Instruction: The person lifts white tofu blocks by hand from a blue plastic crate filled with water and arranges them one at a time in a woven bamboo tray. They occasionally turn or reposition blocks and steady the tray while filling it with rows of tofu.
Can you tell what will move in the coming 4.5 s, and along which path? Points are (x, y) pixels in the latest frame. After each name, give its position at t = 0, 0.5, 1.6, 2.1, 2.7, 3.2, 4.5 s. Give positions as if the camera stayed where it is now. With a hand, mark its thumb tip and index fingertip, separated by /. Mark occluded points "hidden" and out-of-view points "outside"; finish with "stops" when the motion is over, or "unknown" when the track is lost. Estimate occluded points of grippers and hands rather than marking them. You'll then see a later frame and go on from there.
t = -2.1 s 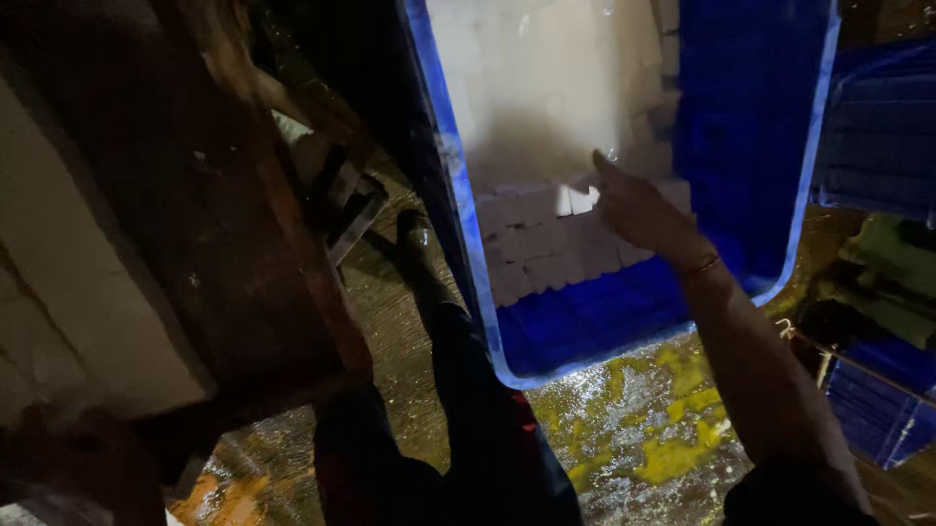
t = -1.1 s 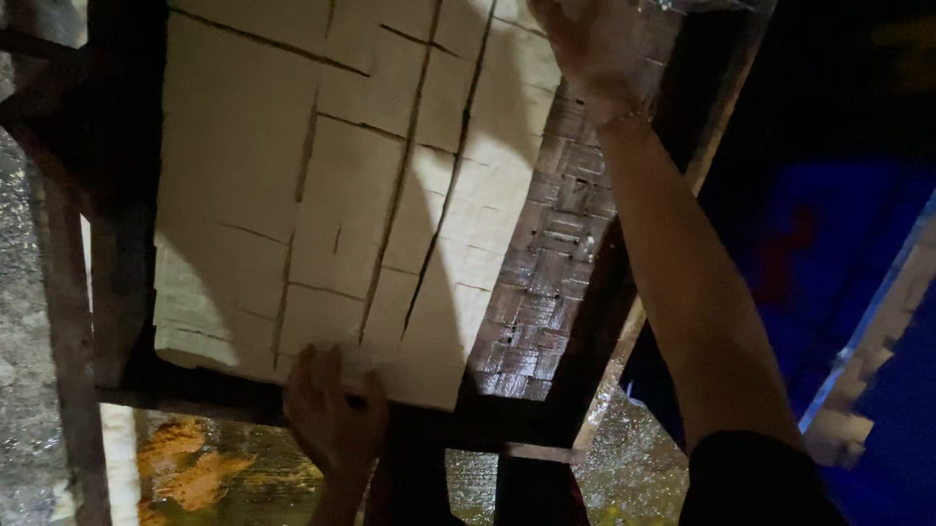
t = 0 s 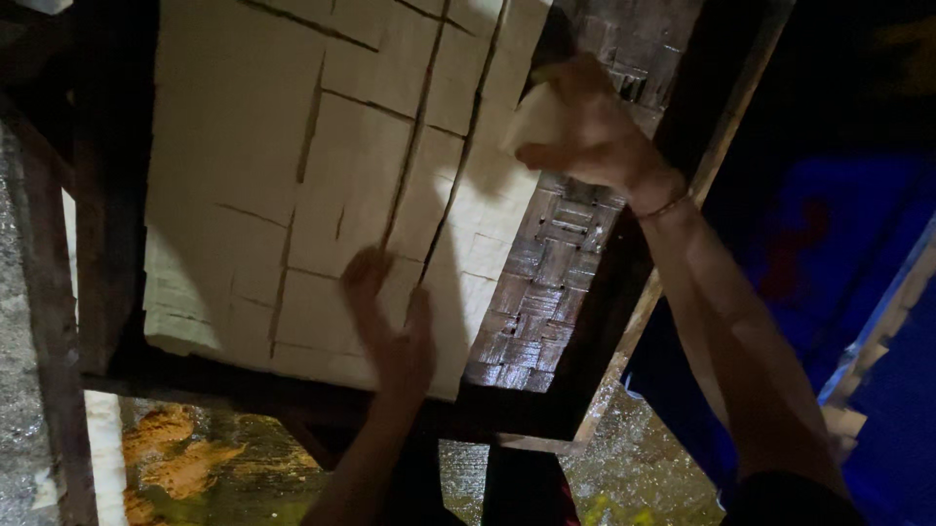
stack of white tofu blocks: (538, 123) (447, 195) (883, 461) (756, 361) hidden hidden hidden
stack of white tofu blocks: hidden hidden hidden hidden (532, 215) (506, 185) (466, 305)
left hand: (417, 285)/(387, 254) (434, 181)/(436, 142) (806, 429)/(798, 345) (787, 456)/(736, 359) (307, 361)/(273, 330) (329, 349)/(296, 322) (427, 295)/(428, 267)
right hand: (515, 155)/(523, 65) (499, 154)/(509, 118) outside/(900, 465) (753, 366)/(781, 349) (771, 296)/(791, 270) (489, 175)/(503, 159) (462, 318)/(455, 253)

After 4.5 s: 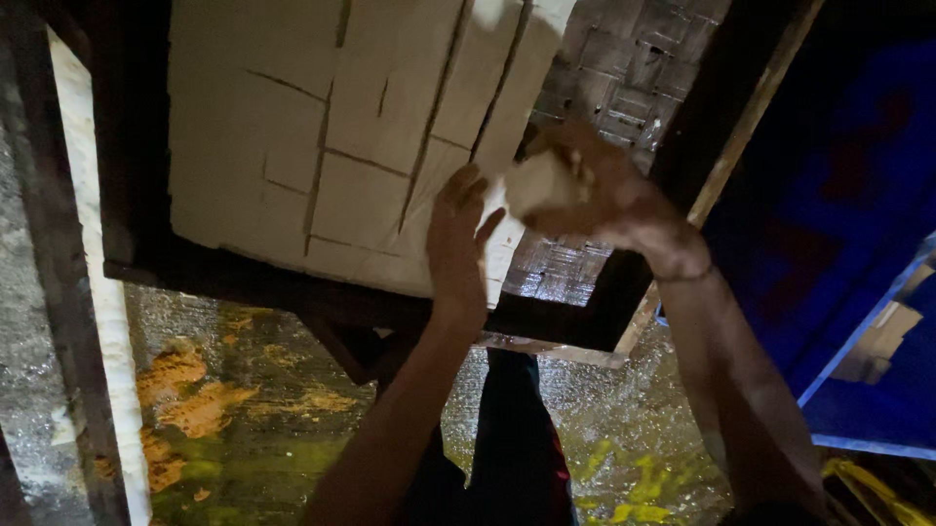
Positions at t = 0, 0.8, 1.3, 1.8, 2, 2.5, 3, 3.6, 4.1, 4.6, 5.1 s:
stack of white tofu blocks: (538, 186) (410, 256) (401, 272) (426, 287) (476, 291) (694, 337) (911, 358) (831, 274) (906, 287) hidden hidden
stack of white tofu blocks: (502, 248) (497, 238) (481, 273) (497, 286) (718, 386) (751, 234) (801, 260) hidden hidden hidden hidden
left hand: (476, 198)/(473, 173) (368, 244)/(395, 214) (355, 260)/(386, 225) (384, 276)/(408, 246) (436, 274)/(462, 257) (647, 310)/(677, 292) (831, 324)/(851, 279) (863, 202)/(806, 214) outside/(902, 257) (349, 258)/(316, 230) (378, 279)/(347, 251)
right hand: (521, 215)/(510, 149) (485, 248)/(498, 197) (471, 298)/(483, 231) (490, 311)/(479, 267) (746, 413)/(696, 335) (737, 226)/(741, 210) (811, 259)/(836, 225) (770, 255)/(775, 256) (863, 257)/(865, 248) outside unknown

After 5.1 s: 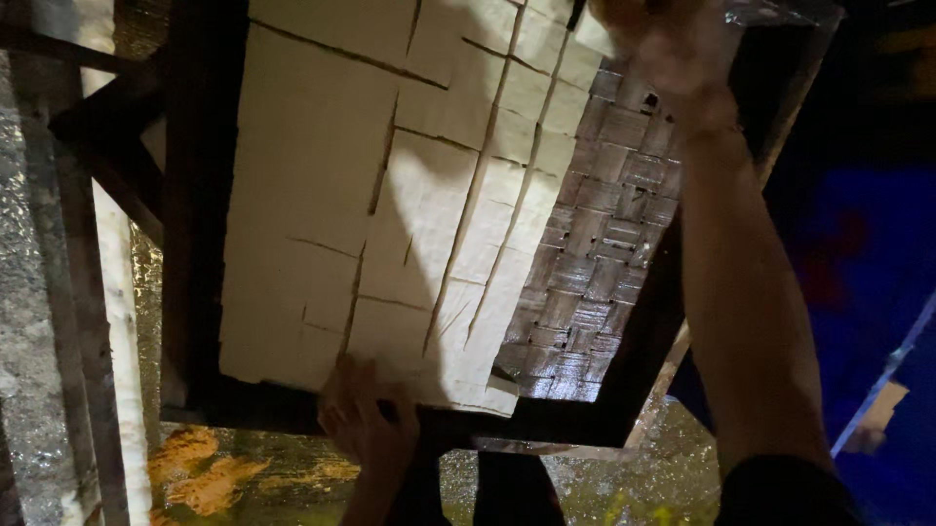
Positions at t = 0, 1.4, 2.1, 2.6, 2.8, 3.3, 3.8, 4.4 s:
stack of white tofu blocks: hidden (469, 235) (445, 276) (417, 307) (467, 313) (783, 413) outside (795, 349)
stack of white tofu blocks: (556, 146) (536, 157) (539, 214) (508, 249) (697, 380) (763, 342) hidden hidden
left hand: (395, 381)/(366, 358) (428, 222)/(453, 179) (414, 267)/(425, 236) (401, 299)/(423, 268) (455, 312)/(465, 282) (759, 396)/(788, 373) (912, 337)/outside (799, 339)/(782, 330)

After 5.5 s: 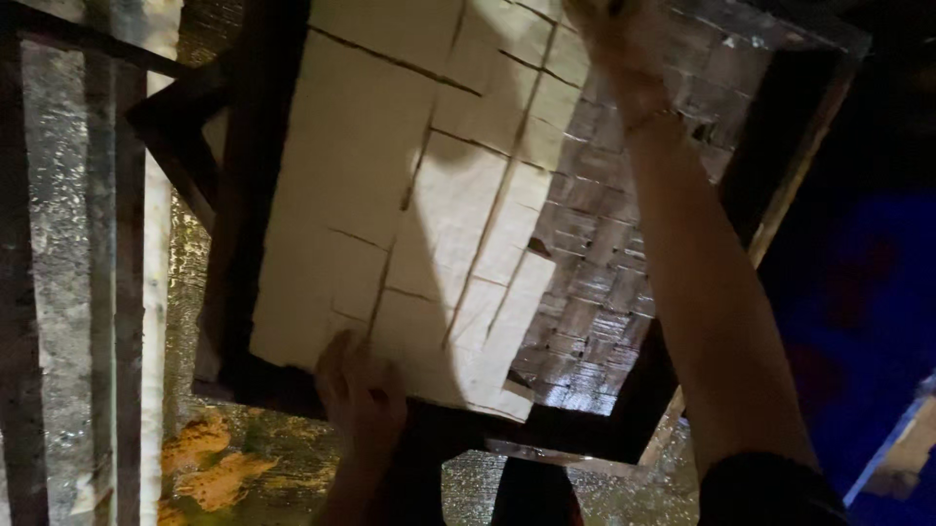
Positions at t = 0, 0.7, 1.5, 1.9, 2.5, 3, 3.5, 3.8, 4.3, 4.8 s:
stack of white tofu blocks: (575, 37) (584, 87) (482, 218) (428, 252) (420, 277) (393, 294) (609, 367) (680, 389) (773, 334) (750, 319)
stack of white tofu blocks: (535, 164) (535, 164) (535, 164) (529, 182) (503, 238) (566, 269) (854, 338) (771, 336) hidden hidden
left hand: (385, 364)/(358, 338) (390, 365)/(362, 345) (430, 194)/(461, 155) (377, 240)/(415, 201) (435, 276)/(404, 233) (396, 299)/(427, 252) (700, 391)/(733, 372) (818, 431)/(851, 399) (884, 352)/(868, 333) (795, 452)/(788, 372)
right hand: (564, 2)/outside (561, 94)/(565, 39) (519, 153)/(522, 135) (518, 181)/(525, 148) (497, 262)/(503, 204) (581, 315)/(574, 252) (816, 326)/(822, 319) (745, 335)/(755, 309) (865, 417)/(880, 368) (766, 339)/(771, 328)

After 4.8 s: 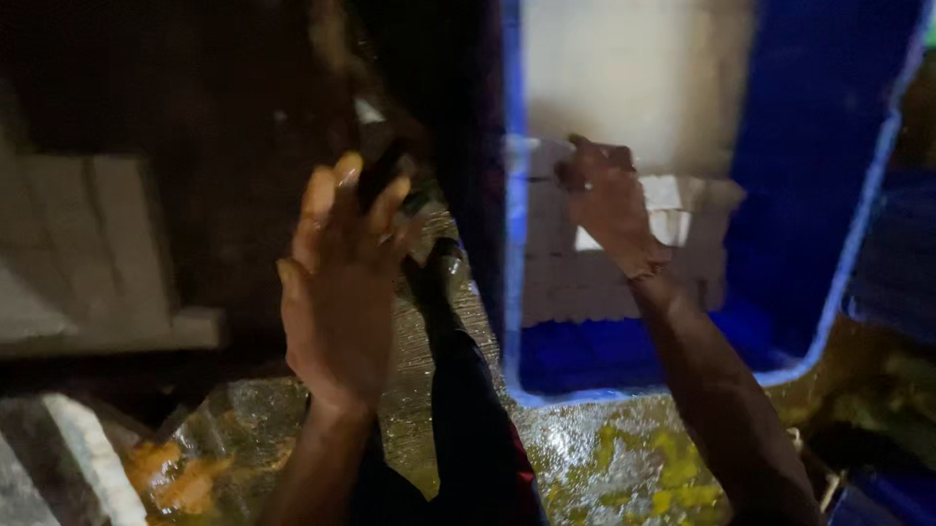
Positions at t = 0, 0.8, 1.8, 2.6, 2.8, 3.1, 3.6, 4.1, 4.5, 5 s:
stack of white tofu blocks: (124, 205) (178, 176) (162, 284) (76, 337) (63, 347) (71, 351) (29, 368) (352, 297) (620, 212) (678, 163)
stack of white tofu blocks: (64, 202) (64, 202) (64, 202) (137, 182) (134, 236) (136, 256) (102, 281) (687, 140) (661, 167) hidden
left hand: (282, 265)/(328, 178) (104, 308)/(42, 293) (98, 313)/(57, 296) (32, 341)/(59, 295) (19, 351)/(46, 302) (26, 355)/(52, 311) outside/(5, 330) (291, 289)/(327, 240) (575, 202)/(615, 141) (682, 105)/(649, 130)
right hand: (586, 180)/(588, 166) (189, 179)/(197, 138) (182, 316)/(151, 246) (147, 182)/(118, 154) (136, 243)/(109, 190) (143, 269)/(115, 205) (129, 317)/(114, 249) (661, 140)/(688, 120) (642, 159)/(658, 123) (655, 175)/(671, 163)

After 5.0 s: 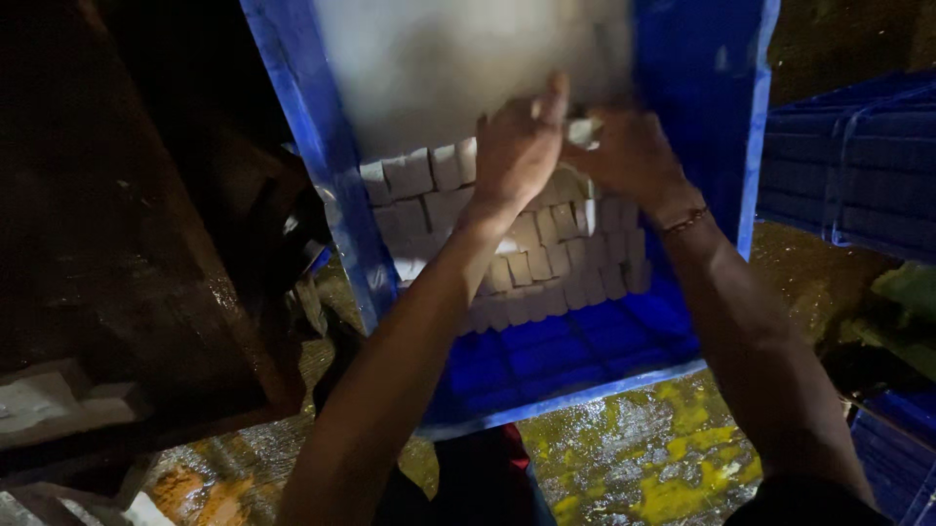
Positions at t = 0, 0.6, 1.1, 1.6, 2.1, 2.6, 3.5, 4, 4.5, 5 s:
stack of white tofu blocks: (37, 394) (37, 394) (75, 372) (51, 367) (55, 398) (684, 38) (631, 140) hidden hidden hidden
left hand: (559, 80)/(550, 103) (399, 340)/(381, 292) (96, 476)/(80, 461) (89, 478)/(76, 463) (18, 459)/(3, 444) (288, 356)/(263, 339) (620, 158)/(604, 130) (347, 286)/(308, 250) (8, 411)/outside (20, 411)/outside
right hand: (566, 149)/(584, 132) (445, 170)/(444, 146) (125, 356)/(101, 332) (109, 363)/(78, 322) (129, 408)/(95, 343) (672, 56)/(682, 14) (633, 156)/(626, 150) outside outside outside

